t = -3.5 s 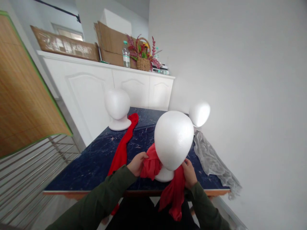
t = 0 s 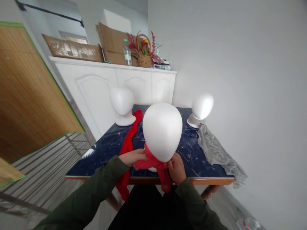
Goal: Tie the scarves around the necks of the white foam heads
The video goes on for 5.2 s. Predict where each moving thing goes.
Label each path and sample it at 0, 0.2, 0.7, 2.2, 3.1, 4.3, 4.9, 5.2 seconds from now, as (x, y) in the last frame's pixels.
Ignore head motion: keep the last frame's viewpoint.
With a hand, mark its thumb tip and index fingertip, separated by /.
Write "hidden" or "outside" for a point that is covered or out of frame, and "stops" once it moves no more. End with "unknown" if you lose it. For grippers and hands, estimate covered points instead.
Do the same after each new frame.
white foam head: (162, 133) (168, 130) (157, 134) (152, 135) (152, 132) (155, 137) stops
coral pink scarf: (154, 164) (156, 159) (150, 165) (147, 166) (150, 166) (146, 170) (139, 170) (138, 170)
left hand: (149, 158)/(154, 154) (148, 158)/(154, 148) (141, 162)/(144, 152) (146, 171)/(149, 168) (142, 156)/(143, 163) (145, 168)/(148, 166) (132, 160)/(141, 156) (134, 155)/(142, 153)
right hand: (170, 159)/(165, 160) (169, 157)/(165, 159) (166, 160)/(164, 162) (149, 172)/(149, 172) (150, 179)/(148, 160) (142, 183)/(137, 178) (158, 162)/(159, 175) (158, 161)/(158, 165)

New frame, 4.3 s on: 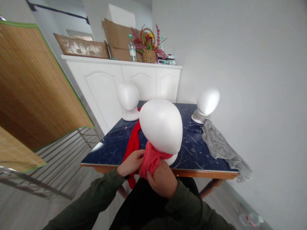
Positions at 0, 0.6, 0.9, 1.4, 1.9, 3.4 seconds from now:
white foam head: (161, 128) (162, 128) (162, 128) (162, 128) (162, 128) (205, 117)
coral pink scarf: (152, 160) (146, 160) (144, 160) (152, 160) (152, 162) (201, 147)
left hand: (151, 158)/(154, 157) (139, 150)/(147, 147) (141, 146)/(148, 145) (152, 160)/(154, 149) (154, 166)/(157, 160) (203, 141)/(195, 124)
right hand: (148, 171)/(144, 167) (163, 154)/(163, 165) (163, 152)/(163, 157) (156, 155)/(155, 151) (156, 157)/(152, 154) (208, 143)/(207, 134)

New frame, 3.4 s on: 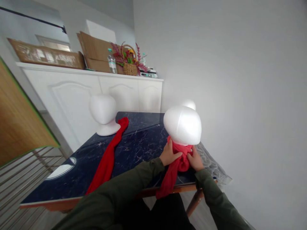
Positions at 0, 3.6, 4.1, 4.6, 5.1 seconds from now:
white foam head: (182, 128) (191, 122) stops
coral pink scarf: (180, 160) (188, 147) stops
red scarf: (107, 161) (153, 187) (158, 178) (165, 183) (140, 190)
left hand: (183, 153)/(175, 135) (129, 147)/(131, 144) (124, 130)/(125, 129) (98, 148)/(103, 148) (135, 194)/(139, 193)
right hand: (188, 154)/(187, 144) (152, 139)/(150, 140) unknown

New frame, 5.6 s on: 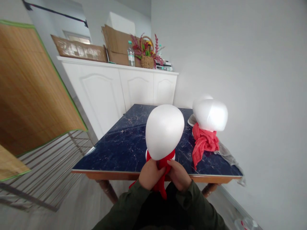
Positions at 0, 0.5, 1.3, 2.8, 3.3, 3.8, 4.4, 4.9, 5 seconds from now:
white foam head: (165, 133) (165, 133) (165, 133) (165, 133) (205, 136) (231, 139) (240, 143) stops
red scarf: (163, 169) (160, 170) (163, 163) (171, 163) (181, 173) (219, 167) (215, 165) stops
left hand: (163, 166)/(161, 159) (161, 164)/(163, 160) (158, 164)/(161, 161) (152, 160)/(144, 145) (188, 172)/(184, 149) (219, 168)/(209, 146) (183, 163)/(181, 148) (166, 161)/(168, 153) (165, 158)/(168, 152)
right hand: (165, 162)/(162, 163) (167, 164)/(165, 161) (163, 173)/(161, 163) (179, 149)/(179, 142) unknown

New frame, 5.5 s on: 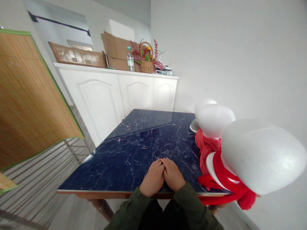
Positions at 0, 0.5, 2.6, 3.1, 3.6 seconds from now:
white foam head: (259, 157) (259, 157) (262, 160) (174, 125) (166, 127)
red scarf: (227, 182) (227, 182) (228, 186) (174, 164) (170, 163)
left hand: (162, 172)/(169, 164) (163, 172)/(170, 164) (231, 197)/(218, 159) (168, 146)/(163, 131) (163, 157)/(162, 152)

